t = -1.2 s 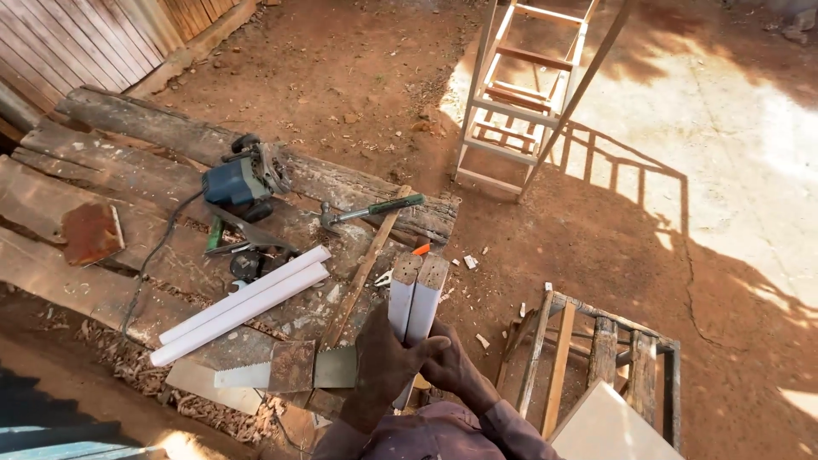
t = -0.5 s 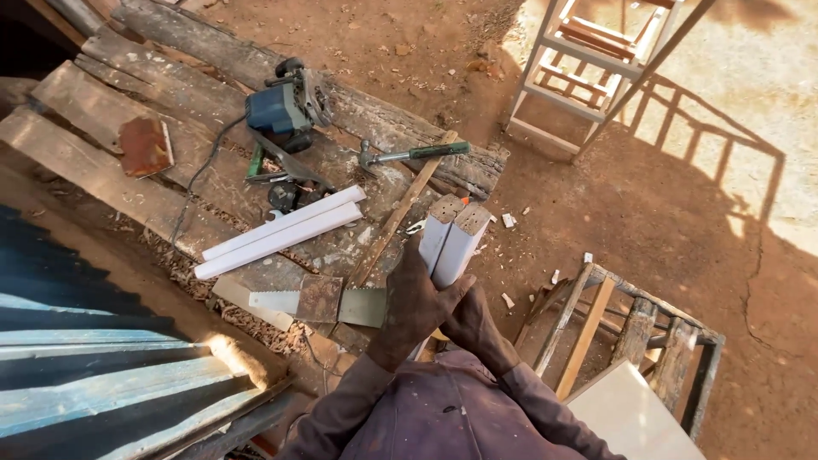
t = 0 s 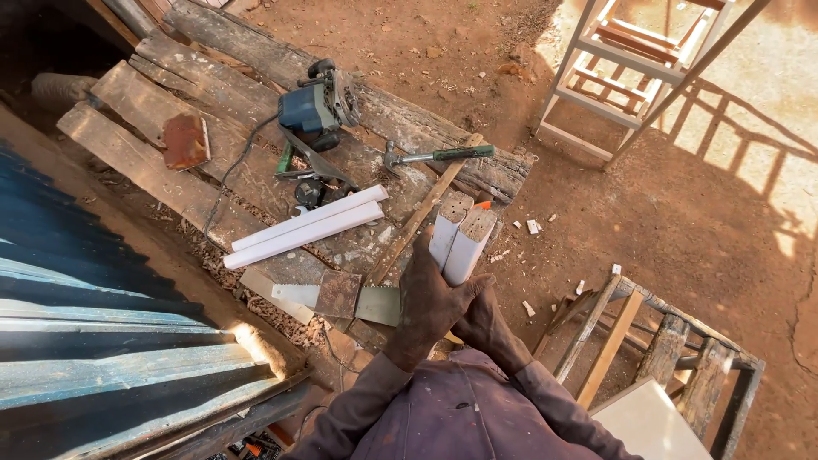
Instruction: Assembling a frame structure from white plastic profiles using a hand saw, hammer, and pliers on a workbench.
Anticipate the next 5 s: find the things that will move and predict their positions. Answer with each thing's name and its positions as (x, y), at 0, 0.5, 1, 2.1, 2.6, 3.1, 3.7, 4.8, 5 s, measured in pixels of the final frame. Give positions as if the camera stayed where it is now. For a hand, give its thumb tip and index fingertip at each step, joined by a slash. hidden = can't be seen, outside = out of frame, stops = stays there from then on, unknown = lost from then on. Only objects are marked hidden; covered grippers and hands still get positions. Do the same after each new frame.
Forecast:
pair of thick white profiles: (456, 256) (457, 255) (450, 266) (430, 289) (358, 289) (362, 303) (400, 232) (466, 175) (425, 175)
left hand: (490, 270)/(428, 219) (489, 271)/(431, 228) (480, 276)/(436, 241) (452, 307)/(438, 253) (355, 277)/(350, 243) (347, 279)/(353, 265) (422, 243)/(429, 242) (482, 185)/(446, 202) (445, 170)/(422, 194)
right hand: (427, 296)/(434, 285) (429, 298)/(434, 287) (431, 306)/(436, 296) (441, 351)/(432, 307) (442, 358)/(432, 331) (416, 355)/(423, 343) (456, 275)/(464, 277) (530, 194)/(534, 199) (507, 204)/(508, 207)

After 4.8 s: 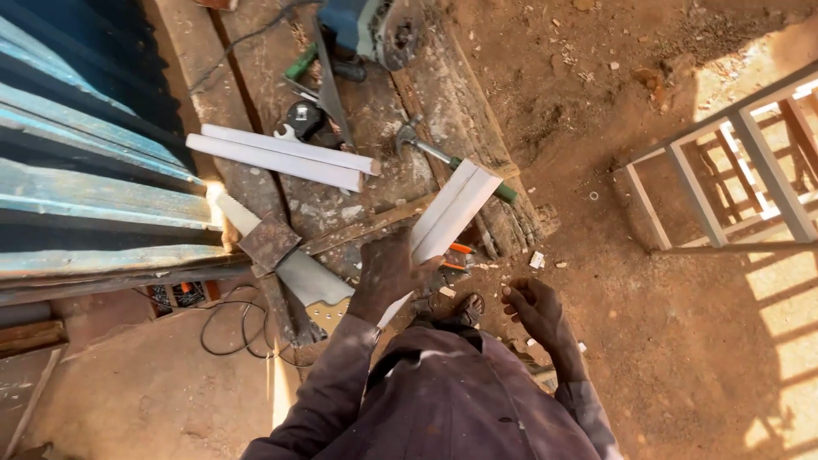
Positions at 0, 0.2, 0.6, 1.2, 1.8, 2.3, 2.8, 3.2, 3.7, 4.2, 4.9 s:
pair of thick white profiles: (441, 230) (387, 209) (328, 195) (338, 206) (379, 212) (578, 152) (645, 73) outside outside outside outside
blue electric router: (371, 26) (371, 26) (371, 26) (371, 26) (371, 26) (371, 26) (371, 26) (371, 26) (371, 26) (370, 18) outside
left hand: (445, 256)/(404, 241) (408, 221)/(377, 223) (334, 172)/(331, 206) (331, 181)/(336, 214) (372, 192)/(381, 216) (584, 131)/(581, 140) (658, 41)/(650, 50) outside (360, 30)/(371, 41) (358, 37)/(372, 45) outside
right hand: (500, 287)/(507, 287) (464, 286)/(470, 281) (424, 302)/(426, 272) (419, 296)/(428, 273) (450, 265)/(449, 248) (632, 187)/(623, 188) (667, 95)/(649, 102) outside/(625, 4) outside outside outside

